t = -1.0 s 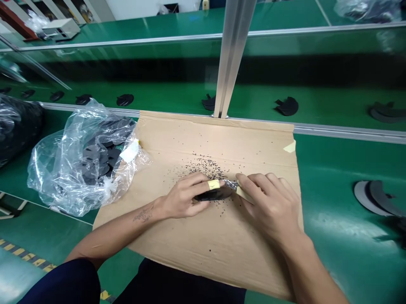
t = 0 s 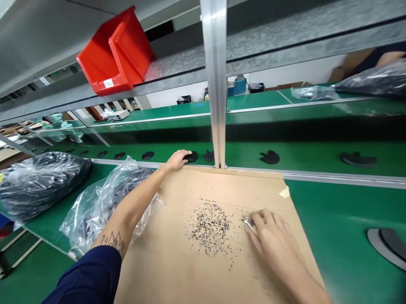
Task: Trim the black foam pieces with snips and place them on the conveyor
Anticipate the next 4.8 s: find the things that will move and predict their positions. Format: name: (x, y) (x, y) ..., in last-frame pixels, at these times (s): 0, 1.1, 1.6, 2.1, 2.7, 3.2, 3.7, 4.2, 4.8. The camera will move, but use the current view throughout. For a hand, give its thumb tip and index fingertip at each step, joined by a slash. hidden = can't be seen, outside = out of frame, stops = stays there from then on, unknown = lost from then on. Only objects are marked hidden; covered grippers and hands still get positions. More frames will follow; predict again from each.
round black foam assembly: (190, 156) (173, 163) stops
curved black foam piece: (209, 156) (228, 234) (232, 227) (229, 232) (223, 250) (218, 245) (221, 254) (221, 256) (220, 251)
flat black foam oval: hidden hidden hidden (188, 211) (215, 233) (206, 235) (208, 241) (208, 243) (205, 237)
left hand: (191, 158)/(192, 153) (187, 226)/(183, 225) (131, 189)/(132, 189) (189, 202)/(197, 201) (218, 235)/(223, 222) (220, 245)/(219, 228) (216, 247)/(220, 231) (217, 247)/(221, 235) (202, 236)/(218, 238)
right hand: (250, 221)/(249, 219) (220, 236)/(220, 231) (225, 224)/(223, 215) (224, 230)/(223, 218) (219, 240)/(222, 243) (221, 242)/(216, 240) (222, 246)/(215, 243) (222, 248)/(213, 246) (219, 244)/(211, 240)

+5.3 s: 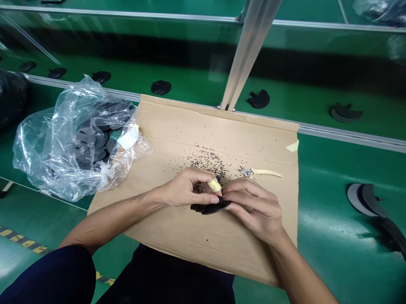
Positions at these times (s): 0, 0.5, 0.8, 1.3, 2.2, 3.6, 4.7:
snips with cream handles: (252, 173) (252, 173) (251, 174) (242, 186) stops
curved black foam piece: (211, 206) (214, 188) (212, 178) (212, 177) (213, 181) (216, 186) (219, 188)
flat black foam oval: (209, 202) (212, 185) (209, 175) (209, 174) (211, 179) (214, 183) (216, 185)
left hand: (223, 198)/(220, 196) (225, 195)/(227, 185) (220, 181)/(224, 171) (218, 181)/(223, 171) (218, 186)/(222, 178) (215, 184)/(223, 177) (213, 180)/(223, 177)
right hand: (224, 201)/(220, 198) (232, 194)/(235, 174) (249, 180)/(254, 165) (235, 188)/(235, 170) (236, 187)/(239, 177) (232, 184)/(232, 174) (241, 180)/(237, 175)

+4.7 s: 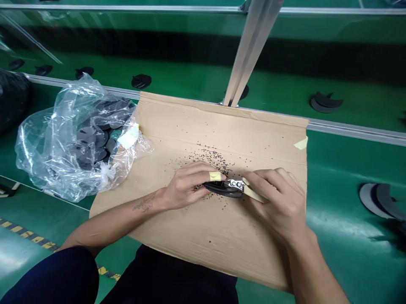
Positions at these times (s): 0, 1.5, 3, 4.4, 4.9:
snips with cream handles: (246, 189) (249, 181) (258, 174) (268, 176) (268, 176)
flat black foam oval: (218, 186) (212, 180) hidden hidden hidden
curved black foam piece: (244, 91) (244, 91) (222, 86) (257, 183) (253, 183)
left hand: (215, 181)/(226, 178) (218, 183)/(230, 172) (220, 86)/(215, 82) (127, 121)/(124, 113) (133, 114)/(131, 103)
right hand: (245, 180)/(241, 176) (251, 176)/(249, 169) (254, 174)/(258, 171) (250, 171)/(247, 163) (246, 173)/(243, 166)

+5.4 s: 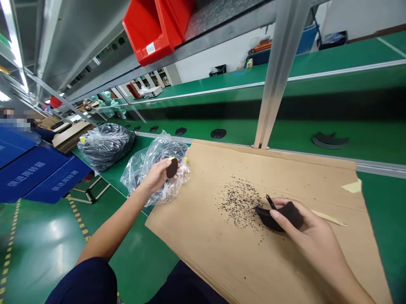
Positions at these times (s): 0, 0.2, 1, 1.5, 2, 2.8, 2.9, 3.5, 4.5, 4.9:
curved black foam piece: (279, 217) (277, 221) (264, 222) (264, 226) (264, 221) (257, 225) (257, 226) (256, 227) (248, 219) (248, 223)
flat black foam oval: (172, 168) (205, 179) (241, 201) (244, 208) (243, 199) (249, 216) (250, 217) (250, 219) (244, 219) (244, 222)
left hand: (174, 159)/(179, 160) (208, 171)/(213, 171) (246, 203)/(248, 195) (242, 207)/(252, 215) (244, 196)/(238, 185) (250, 215)/(263, 206) (249, 215)/(263, 206) (248, 216)/(265, 210) (250, 222)/(258, 212) (250, 223)/(258, 216)
right hand: (270, 206)/(270, 203) (267, 208)/(266, 202) (261, 218)/(256, 207) (263, 216)/(258, 215) (263, 213)/(258, 211) (253, 220)/(255, 224) (253, 220)/(256, 225) (255, 218)/(259, 229) (258, 228)/(249, 212) (259, 231)/(248, 215)

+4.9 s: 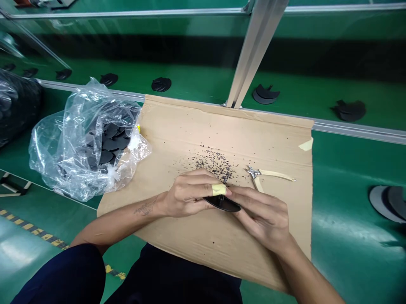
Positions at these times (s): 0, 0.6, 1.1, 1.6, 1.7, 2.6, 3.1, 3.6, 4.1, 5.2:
snips with cream handles: (261, 175) (261, 175) (258, 177) (248, 195) (247, 195) (251, 190) (254, 185) (236, 212) (248, 194) (252, 190)
curved black foam piece: (223, 203) (221, 200) (214, 184) (215, 185) (214, 185) (214, 184) (214, 180) (224, 192) (226, 192) (222, 187)
flat black foam oval: (218, 199) (217, 196) (211, 181) (212, 184) (211, 184) (210, 182) (210, 178) (220, 189) (220, 188) (217, 185)
left hand: (225, 201)/(234, 192) (228, 207)/(237, 190) (225, 188)/(224, 178) (224, 192)/(226, 179) (224, 193)/(227, 180) (223, 191)/(229, 178) (222, 184)/(226, 172) (216, 184)/(228, 184) (217, 187)/(227, 183) (221, 191)/(231, 180)
right hand: (232, 201)/(222, 191) (231, 201)/(222, 190) (255, 182)/(253, 166) (239, 197)/(238, 179) (240, 197)/(238, 179) (244, 187)/(246, 177) (239, 187)/(244, 173) (234, 203)/(230, 195) (244, 186)/(242, 180) (251, 184)/(244, 178)

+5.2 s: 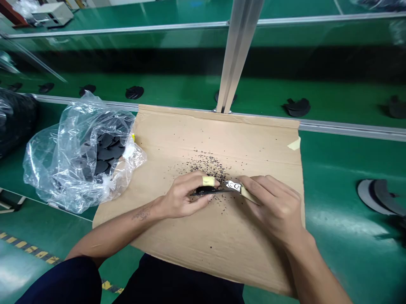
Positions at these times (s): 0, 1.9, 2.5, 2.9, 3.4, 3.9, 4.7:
snips with cream handles: (243, 191) (259, 179) (266, 183) stops
curved black foam piece: (212, 190) hidden (175, 90) stops
curved black foam piece: (225, 96) (212, 92) (232, 185) (230, 187) (228, 193) (229, 203) (228, 201)
flat black foam oval: hidden hidden hidden (118, 144) (169, 156) (220, 179) (222, 188)
left hand: (213, 194)/(222, 183) (218, 76)/(214, 76) (176, 161)/(178, 160) (109, 144)/(113, 139) (161, 151)/(163, 140) (214, 183)/(224, 172) (219, 193)/(230, 182)
right hand: (242, 185)/(235, 180) (245, 175)/(252, 172) (231, 183)/(231, 172) (230, 183)/(228, 175) (229, 188)/(222, 183) (228, 192)/(224, 199) (225, 191)/(225, 202)

